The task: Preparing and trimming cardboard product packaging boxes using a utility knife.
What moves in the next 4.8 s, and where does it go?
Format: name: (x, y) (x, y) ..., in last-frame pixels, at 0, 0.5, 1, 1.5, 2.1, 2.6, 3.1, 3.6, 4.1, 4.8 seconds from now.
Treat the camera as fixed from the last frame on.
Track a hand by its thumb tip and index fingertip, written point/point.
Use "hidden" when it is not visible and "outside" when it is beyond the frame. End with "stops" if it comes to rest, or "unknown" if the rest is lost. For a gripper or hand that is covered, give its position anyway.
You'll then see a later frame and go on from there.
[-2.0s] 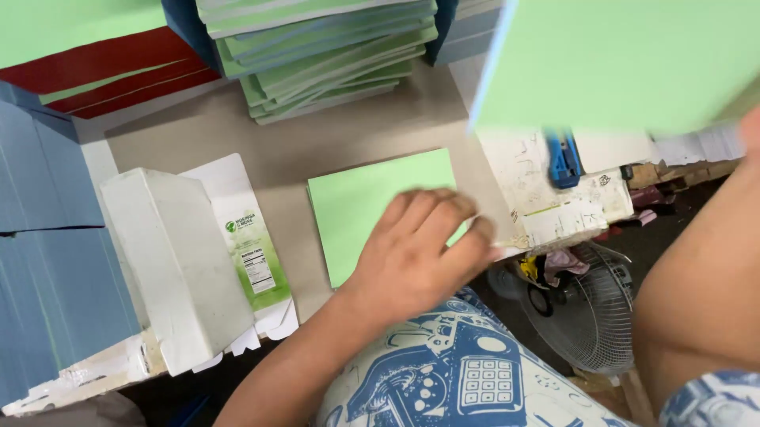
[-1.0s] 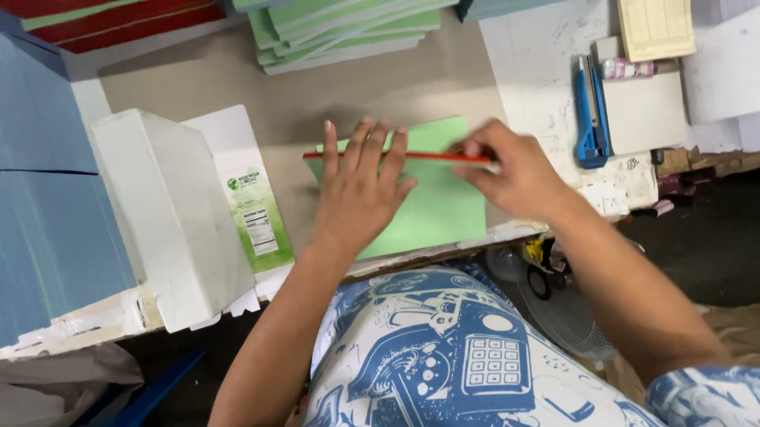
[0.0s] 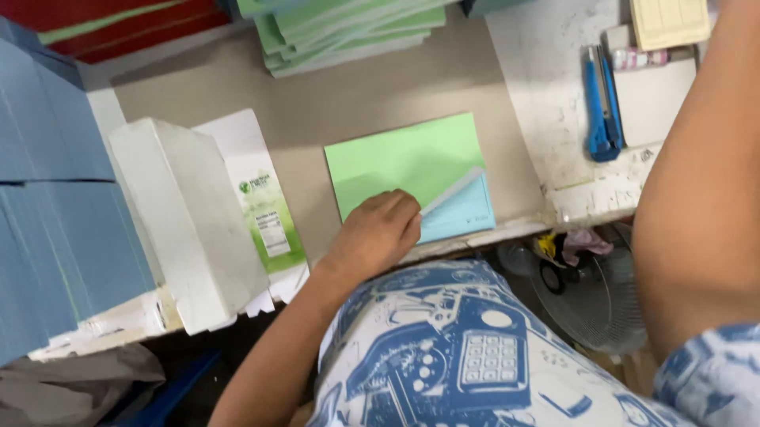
green paper pad with red spine: (410, 184) (402, 195) (440, 39) outside outside hidden hidden hidden hidden hidden
white rectangular block: (188, 222) (188, 222) (188, 222) (188, 222) (170, 263) (63, 66) hidden hidden hidden hidden
green and white Moringa Latte carton: (261, 213) (261, 213) (261, 213) (261, 213) (261, 213) (261, 213) (261, 213) (217, 284) (205, 323) (188, 358)
left hand: (418, 224)/(411, 222) (416, 234)/(403, 217) (302, 186)/(273, 165) (133, 82)/(137, 74) (230, 244)/(153, 241) (54, 55)/(69, 42) unknown
right hand: (664, 14)/(667, 13) (449, 168)/(456, 135) unknown

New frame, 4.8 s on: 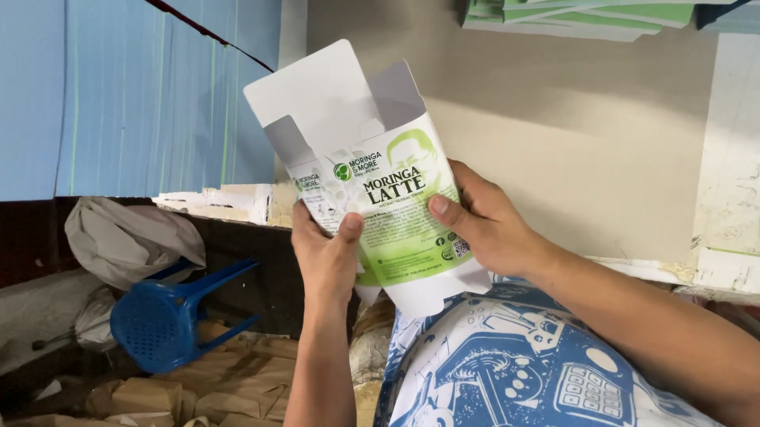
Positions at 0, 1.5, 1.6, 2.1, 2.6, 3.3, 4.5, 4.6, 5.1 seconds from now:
green and white Moringa Latte carton: (380, 196) (543, 212) (562, 217) (632, 176) (691, 143) outside outside outside outside
left hand: (352, 218)/(331, 187) (510, 282)/(499, 215) (497, 271)/(505, 212) (487, 217)/(502, 190) (473, 187)/(489, 160) (559, 141)/(542, 157) (543, 267)/(567, 218) (556, 275)/(577, 217) (569, 292)/(591, 213)
right hand: (433, 200)/(419, 169) (535, 264)/(554, 223) (539, 272)/(554, 229) (574, 250)/(579, 209) (594, 223)/(596, 186) (644, 184)/(625, 155) (741, 222)/(722, 200) (747, 230)/(725, 208) outside/(739, 226)

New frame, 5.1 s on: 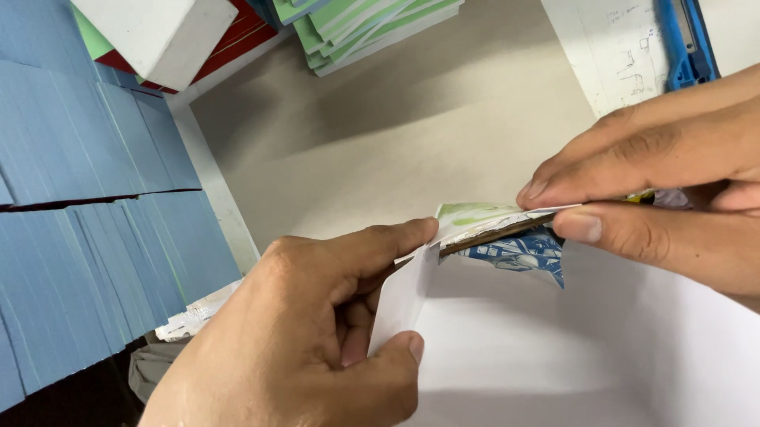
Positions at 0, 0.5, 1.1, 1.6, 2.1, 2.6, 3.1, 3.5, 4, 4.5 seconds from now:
green and white Moringa Latte carton: (540, 308) (514, 328) (488, 284) (484, 367) (477, 355) (407, 315) (404, 332) (406, 326) (431, 317) (442, 289)
left hand: (408, 353)/(430, 245) (408, 324)/(407, 219) (401, 242)/(397, 235) (412, 377)/(420, 347) (331, 295)/(331, 269) (347, 263)/(359, 235) (337, 256)/(357, 241) (340, 269)/(360, 241) (328, 258)/(325, 223) (352, 279)/(337, 273)
right hand: (561, 218)/(540, 205) (561, 268)/(544, 238) (513, 368)/(535, 276) (517, 382)/(495, 283) (625, 234)/(579, 203) (611, 287)/(583, 225) (608, 299)/(577, 243) (599, 300)/(573, 241) (699, 239)/(574, 206) (555, 289)/(528, 208)

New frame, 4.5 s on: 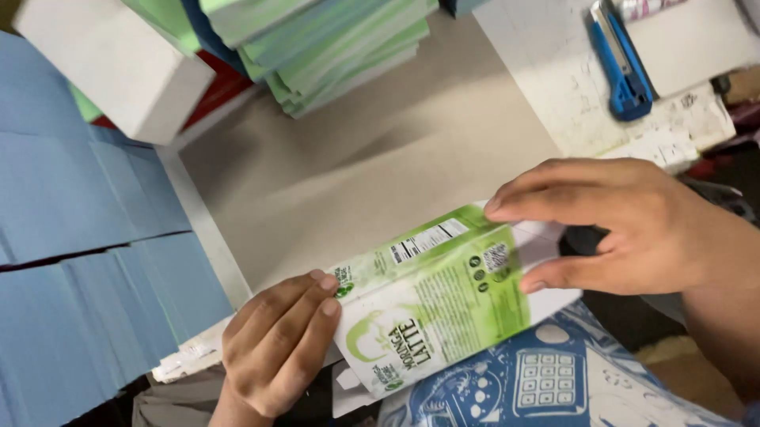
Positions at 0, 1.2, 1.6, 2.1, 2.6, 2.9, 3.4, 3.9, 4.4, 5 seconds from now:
green and white Moringa Latte carton: (427, 302) (439, 289) (434, 267) (432, 249) (424, 245) (423, 269) (427, 278) (427, 285) (421, 281) (434, 270)
left hand: (343, 301)/(326, 297) (374, 287)/(365, 280) (367, 293)/(329, 270) (392, 263)/(370, 240) (422, 279)/(418, 264) (434, 302)/(426, 294) (441, 318)/(424, 309) (441, 322)/(423, 316) (437, 324)/(421, 321) (409, 310)/(400, 297)
right hand: (536, 293)/(500, 218) (494, 278)/(468, 235) (494, 267)/(474, 229) (462, 252)/(446, 213) (437, 269)/(438, 245) (434, 306)/(437, 279) (441, 322)/(438, 290) (448, 333)/(441, 304) (450, 326)/(444, 300) (495, 325)/(433, 211)

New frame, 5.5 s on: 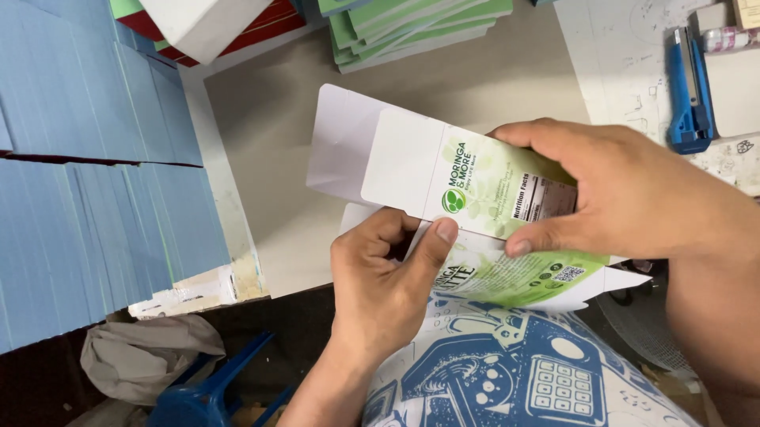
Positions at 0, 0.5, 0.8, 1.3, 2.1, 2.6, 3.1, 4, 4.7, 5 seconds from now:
green and white Moringa Latte carton: (475, 213) (472, 174) (452, 158) (454, 147) (434, 144) stops
blue utility knife: (688, 93) (688, 93) (688, 93) (688, 93) (543, 149) (505, 163) (458, 241) (521, 248) (484, 139) (484, 142)
left hand: (448, 224)/(445, 240) (432, 164)/(425, 182) (439, 165)/(423, 128) (466, 191)/(467, 142) (467, 170)/(447, 127) (465, 171)/(443, 129) (470, 198)/(449, 191) (510, 240)/(493, 221) (469, 171)/(453, 136) (470, 171)/(447, 138)
right hand: (507, 254)/(501, 140) (489, 192)/(510, 105) (470, 146)/(503, 87) (529, 120)/(547, 84) (557, 141)/(532, 158) (515, 173)/(505, 171) (492, 263)/(494, 232) (544, 280)/(548, 261) (508, 171)/(486, 131) (509, 175)/(485, 133)

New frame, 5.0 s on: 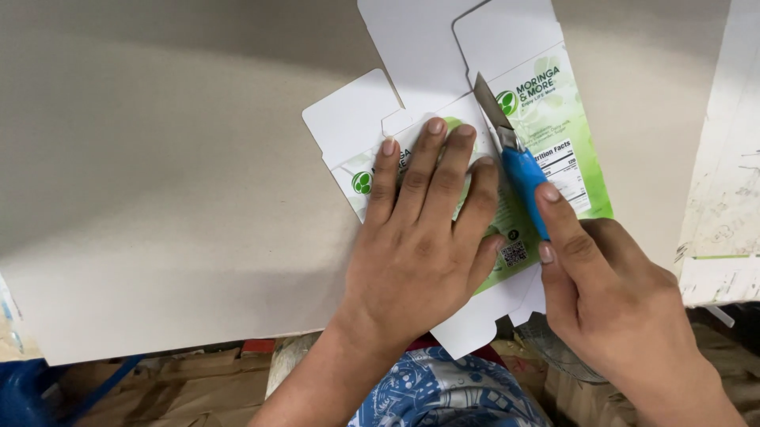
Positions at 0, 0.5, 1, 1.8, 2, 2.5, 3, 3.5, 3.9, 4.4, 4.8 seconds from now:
blue utility knife: (525, 180) (517, 176) (518, 180) (526, 203) (526, 207) (536, 231) (541, 244) (543, 253) (561, 266) (543, 252) (547, 254)
left hand: (499, 238)/(484, 168) (495, 240)/(476, 165) (492, 237)/(472, 160) (492, 233)/(466, 156) (491, 232)/(462, 156) (490, 228)/(457, 153) (487, 226)/(454, 149) (487, 224)/(450, 146) (480, 222)/(486, 156) (479, 222)/(480, 151) (479, 221)/(480, 144)
right hand: (547, 252)/(548, 183) (542, 263)/(535, 186) (547, 275)/(538, 194) (557, 284)/(542, 218) (558, 290)/(546, 222) (563, 312)/(554, 247) (569, 325)/(560, 258) (569, 333)/(563, 270) (578, 311)/(603, 270) (571, 312)/(569, 264) (572, 330)/(569, 269)

